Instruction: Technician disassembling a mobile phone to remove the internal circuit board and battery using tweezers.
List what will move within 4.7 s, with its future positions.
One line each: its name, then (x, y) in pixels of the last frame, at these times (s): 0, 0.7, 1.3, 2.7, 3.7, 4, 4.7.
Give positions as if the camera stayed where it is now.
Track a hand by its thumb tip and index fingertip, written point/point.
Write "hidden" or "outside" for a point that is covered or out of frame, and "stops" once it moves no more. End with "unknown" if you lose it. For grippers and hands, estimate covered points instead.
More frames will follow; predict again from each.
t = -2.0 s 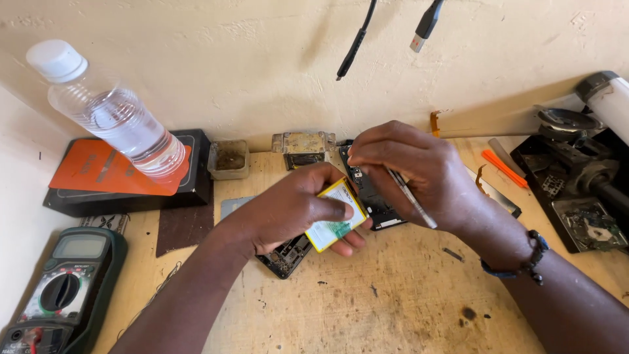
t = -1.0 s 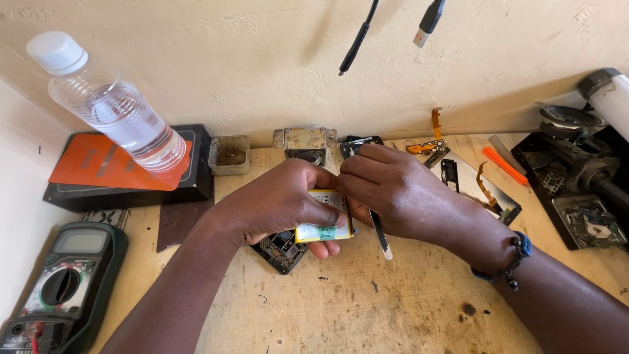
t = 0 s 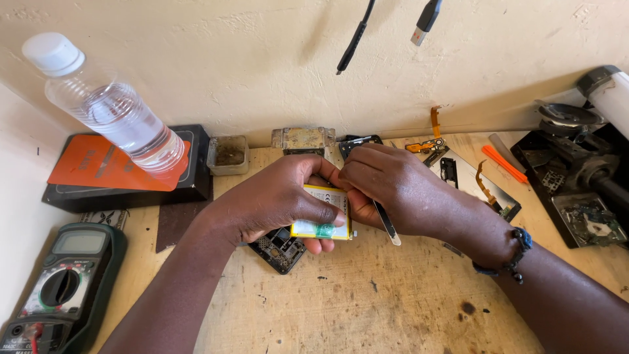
yellow-edged phone battery: (322, 212) (315, 208) (325, 205) (329, 157) (335, 170) stops
metal tweezers: (381, 210) (402, 177) (403, 161) (428, 143) (420, 161) (442, 151) (424, 110)
left hand: (344, 216)/(346, 194) (335, 213)/(335, 191) (343, 212)/(340, 191) (335, 148)/(337, 128) (351, 162)/(361, 134) stops
right hand: (353, 180)/(357, 188) (358, 174)/(354, 181) (353, 174)/(355, 190) (375, 136)/(369, 139) (370, 147)/(368, 146) (393, 134)/(390, 119) (391, 120)/(396, 122)

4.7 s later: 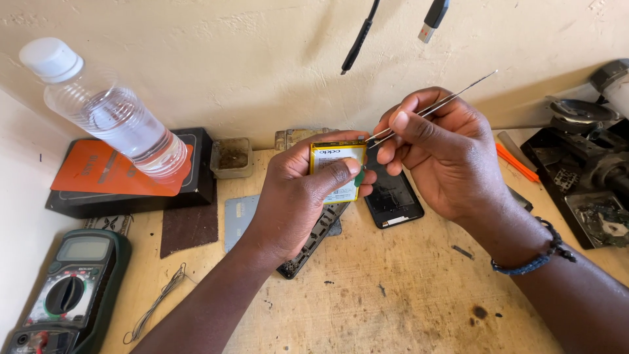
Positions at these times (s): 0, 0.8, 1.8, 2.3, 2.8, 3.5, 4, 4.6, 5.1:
metal tweezers: (430, 108) (425, 111) (439, 117) (438, 126) (438, 130) (437, 136) (425, 121) (436, 120) (433, 127)
left hand: (355, 164)/(364, 138) (358, 168)/(371, 144) (355, 171)/(368, 151) (354, 171)/(364, 149) (350, 170)/(363, 150) (350, 170)/(361, 150) (354, 173)/(365, 152) stops
right hand: (396, 119)/(402, 121) (394, 118)/(401, 124) (395, 127)/(398, 130) (376, 135)/(385, 145) (377, 138)/(384, 161) (375, 141)/(378, 164) (385, 130)/(390, 135) (384, 130)/(390, 136) (374, 138)/(382, 143)

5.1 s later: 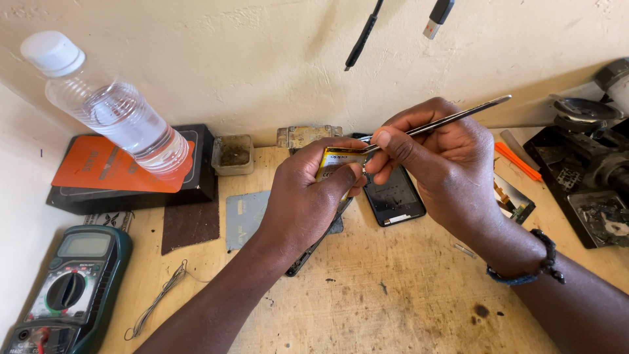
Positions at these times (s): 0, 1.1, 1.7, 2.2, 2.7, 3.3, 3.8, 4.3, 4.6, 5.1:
yellow-edged phone battery: (339, 165) (339, 165) (337, 164) (336, 166) (336, 169) (342, 185) (342, 191) (343, 193) (340, 194) (338, 196)
metal tweezers: (437, 124) (433, 121) (426, 125) (445, 112) (382, 154) (420, 105) (411, 110) (411, 113) (412, 118) (410, 123)
left hand: (354, 166)/(366, 153) (356, 167)/(367, 150) (355, 166)/(366, 149) (353, 161)/(362, 147) (353, 160)/(365, 149) (359, 176)/(367, 165) (362, 186)/(368, 173) (363, 187)/(368, 178) stops
right hand: (377, 135)/(385, 140) (377, 133)/(385, 140) (385, 130)/(389, 140) (400, 120)/(400, 130) (367, 148)/(357, 140) (391, 131)/(386, 120) (385, 139)/(381, 130) (388, 144)/(384, 134) (386, 147)/(385, 137) (381, 151)/(384, 140)

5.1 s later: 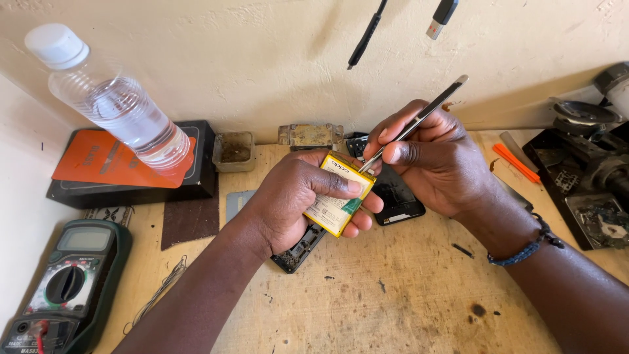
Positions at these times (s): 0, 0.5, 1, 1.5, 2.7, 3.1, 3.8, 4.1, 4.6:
yellow-edged phone battery: (339, 195) (339, 194) (339, 191) (339, 192) (344, 197) (346, 200) (351, 203) stops
metal tweezers: (413, 124) (408, 126) (405, 126) (409, 123) (405, 129) (400, 131) (398, 132) (395, 131) (396, 127)
left hand: (360, 188)/(371, 177) (361, 189)/(364, 178) (359, 184)/(367, 175) (359, 186)/(370, 178) (365, 192)/(370, 187) (367, 195)/(371, 189) (373, 197)/(376, 196) stops
right hand: (384, 151)/(387, 140) (383, 148)/(389, 140) (388, 143)/(390, 136) (382, 158)/(386, 136) (373, 161)/(383, 141) (369, 165)/(380, 144) (366, 166)/(379, 146) (365, 162)/(376, 145) (369, 155)/(379, 145)

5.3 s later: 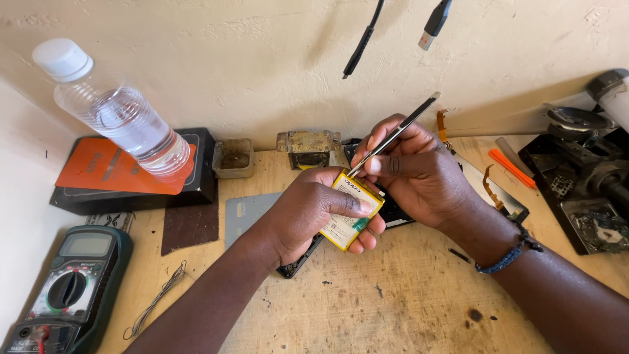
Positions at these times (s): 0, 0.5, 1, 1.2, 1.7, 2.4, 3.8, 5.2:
yellow-edged phone battery: (351, 209) (354, 214) (357, 215) (357, 215) (356, 211) (345, 196) (344, 191) (323, 168)
metal tweezers: (393, 135) (390, 144) (391, 145) (393, 145) (399, 144) (422, 162) (390, 214) (437, 133)
thin yellow tape strip: hidden hidden hidden hidden hidden hidden (349, 176) (387, 131)
left hand: (370, 208)/(373, 200) (374, 214)/(376, 208) (375, 217)/(379, 211) (375, 217)/(380, 214) (371, 212)/(379, 206) (360, 196)/(361, 199) (345, 207)/(355, 214) (344, 161)/(351, 138)
right hand: (368, 166)/(376, 147) (365, 175)/(374, 154) (364, 172)/(376, 154) (363, 171)/(377, 155) (367, 168)/(384, 152) (376, 148)/(358, 148) (366, 168)/(362, 171) (400, 131)/(396, 132)

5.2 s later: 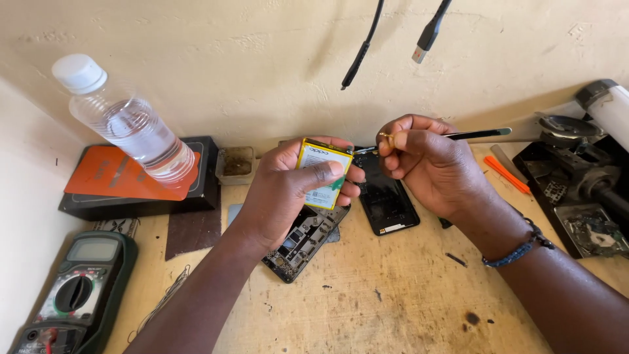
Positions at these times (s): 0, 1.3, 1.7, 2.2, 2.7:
yellow-edged phone battery: (323, 174) (340, 193) (292, 168) (316, 177) (305, 169)
metal tweezers: (432, 141) (456, 137) (421, 142) (429, 145) (432, 103)
thin yellow tape strip: (384, 139) (378, 132) (371, 163) hidden hidden
left hand: (344, 167)/(351, 146) (353, 193)/(373, 170) (307, 156)/(309, 137) (338, 167)/(341, 145) (326, 160)/(327, 135)
right hand: (397, 138)/(393, 140) (399, 127)/(399, 131) (388, 145)/(384, 146) (397, 146)/(383, 146) (432, 137)/(427, 132)

